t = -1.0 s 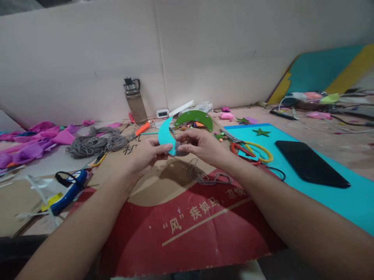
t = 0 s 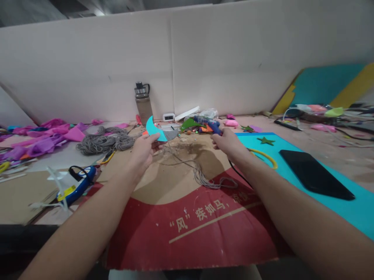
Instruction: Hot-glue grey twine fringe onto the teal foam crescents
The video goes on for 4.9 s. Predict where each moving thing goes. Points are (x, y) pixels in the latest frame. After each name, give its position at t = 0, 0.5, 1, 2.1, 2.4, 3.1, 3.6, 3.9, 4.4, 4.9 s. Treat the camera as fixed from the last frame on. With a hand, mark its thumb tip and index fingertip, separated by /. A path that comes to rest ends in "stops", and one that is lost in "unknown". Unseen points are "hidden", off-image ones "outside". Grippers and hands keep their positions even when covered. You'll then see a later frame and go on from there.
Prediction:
dark blue hot glue gun: (213, 127) (199, 124) (194, 130) (195, 131) (196, 130) (198, 128) (198, 129) (199, 127) (211, 121) hidden
left hand: (161, 134)/(161, 135) (161, 133)/(158, 133) (161, 132)/(157, 135) (162, 132)/(160, 134) (163, 133)/(162, 135) (167, 135)/(165, 137) stops
right hand: (208, 136)/(208, 130) (195, 140)/(195, 130) (192, 142)/(192, 136) (193, 143)/(192, 134) (194, 142)/(194, 136) (196, 141)/(195, 133) (196, 142)/(195, 132) (196, 140)/(196, 132) (205, 132)/(207, 127) unknown

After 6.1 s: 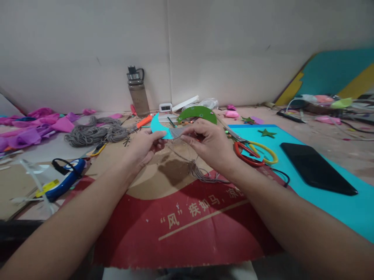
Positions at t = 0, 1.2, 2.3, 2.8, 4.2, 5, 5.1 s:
teal foam crescent partly wrapped in twine: (165, 132) (171, 137) (176, 139) (178, 141) (178, 137) (176, 140) (176, 141)
left hand: (168, 133)/(163, 134) (176, 137)/(175, 135) (185, 139)/(182, 136) (188, 151)/(184, 137) (175, 128)/(176, 132) stops
right hand: (182, 136)/(181, 138) (183, 134)/(182, 135) (187, 133)/(187, 138) (185, 138)/(194, 146) (181, 132)/(190, 140) (180, 136)/(187, 145) (179, 137)/(187, 146)

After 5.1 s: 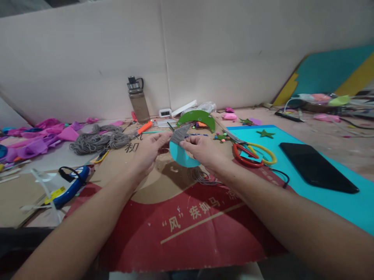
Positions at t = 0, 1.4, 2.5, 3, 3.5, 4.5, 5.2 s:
teal foam crescent partly wrapped in twine: (176, 145) (172, 153) (172, 154) (170, 145) (167, 143) (168, 143) (168, 148)
left hand: (172, 134)/(176, 138) (176, 140)/(174, 145) (176, 136)/(176, 145) (174, 138)/(173, 140) (169, 135)/(166, 138) (171, 137)/(172, 138) (172, 140)/(171, 144)
right hand: (179, 142)/(187, 150) (174, 145)/(182, 152) (173, 146)/(181, 154) (180, 134)/(179, 146) (176, 145)/(176, 153) (177, 140)/(178, 143) (180, 137)/(187, 130)

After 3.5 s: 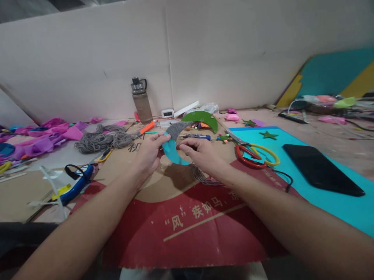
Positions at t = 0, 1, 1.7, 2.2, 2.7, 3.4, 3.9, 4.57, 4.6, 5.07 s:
teal foam crescent partly wrapped in twine: (170, 142) (171, 143) (171, 148) (175, 157) (172, 151) (173, 148) (175, 148) (170, 135) (170, 135) (175, 140)
left hand: (173, 135)/(169, 138) (175, 137)/(175, 138) (175, 140)/(174, 143) (182, 151)/(179, 154) (180, 145)/(174, 150) (178, 141)/(177, 143) unknown
right hand: (179, 145)/(179, 153) (180, 140)/(181, 143) (183, 137)/(190, 130) (186, 138)/(190, 144) (196, 123)/(190, 135) (181, 141)/(179, 140) (184, 140)/(186, 145) (182, 144)/(187, 149) (183, 144)/(188, 149) (187, 139)/(190, 143)

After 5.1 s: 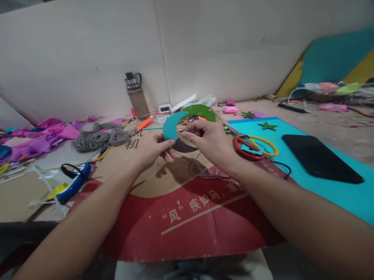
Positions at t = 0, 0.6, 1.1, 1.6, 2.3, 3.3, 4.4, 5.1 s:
teal foam crescent partly wrapped in twine: (171, 135) (161, 129) (155, 124) (151, 124) (147, 124) (148, 123) stops
dark blue hot glue gun: hidden hidden (197, 135) (211, 110) (191, 111) (187, 116) stops
left hand: (177, 142)/(177, 141) (171, 134)/(170, 132) (164, 130)/(163, 130) (159, 129)/(158, 130) (156, 128)/(153, 128) stops
right hand: (182, 133)/(185, 137) (181, 128)/(186, 147) (194, 139)/(202, 139) (204, 125)/(207, 119) (189, 130)/(189, 119) (186, 133)/(183, 118) stops

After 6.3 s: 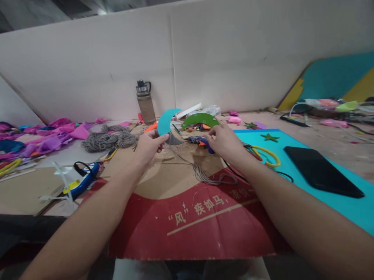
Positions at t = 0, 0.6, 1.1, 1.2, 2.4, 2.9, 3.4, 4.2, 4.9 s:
teal foam crescent partly wrapped in twine: (165, 130) (176, 133) (178, 134) (178, 134) (180, 136) (179, 134) (173, 134) (184, 142) (177, 141)
dark blue hot glue gun: (203, 142) (213, 139) (213, 139) (213, 139) (213, 139) (213, 139) (213, 139) hidden hidden
left hand: (171, 135)/(167, 137) (180, 141)/(177, 144) (180, 141)/(178, 144) (180, 141)/(179, 143) (185, 141)/(180, 142) (186, 141)/(182, 140) (181, 136)/(176, 135) (177, 148)/(187, 138) (182, 144)/(181, 144)
right hand: (202, 133)/(206, 137) (181, 141)/(185, 147) (186, 139)/(189, 139) (186, 138)/(189, 140) (187, 137)/(188, 138) (186, 139)/(189, 140) (184, 141)/(183, 143) (188, 138)/(197, 145) (192, 144)/(191, 146)

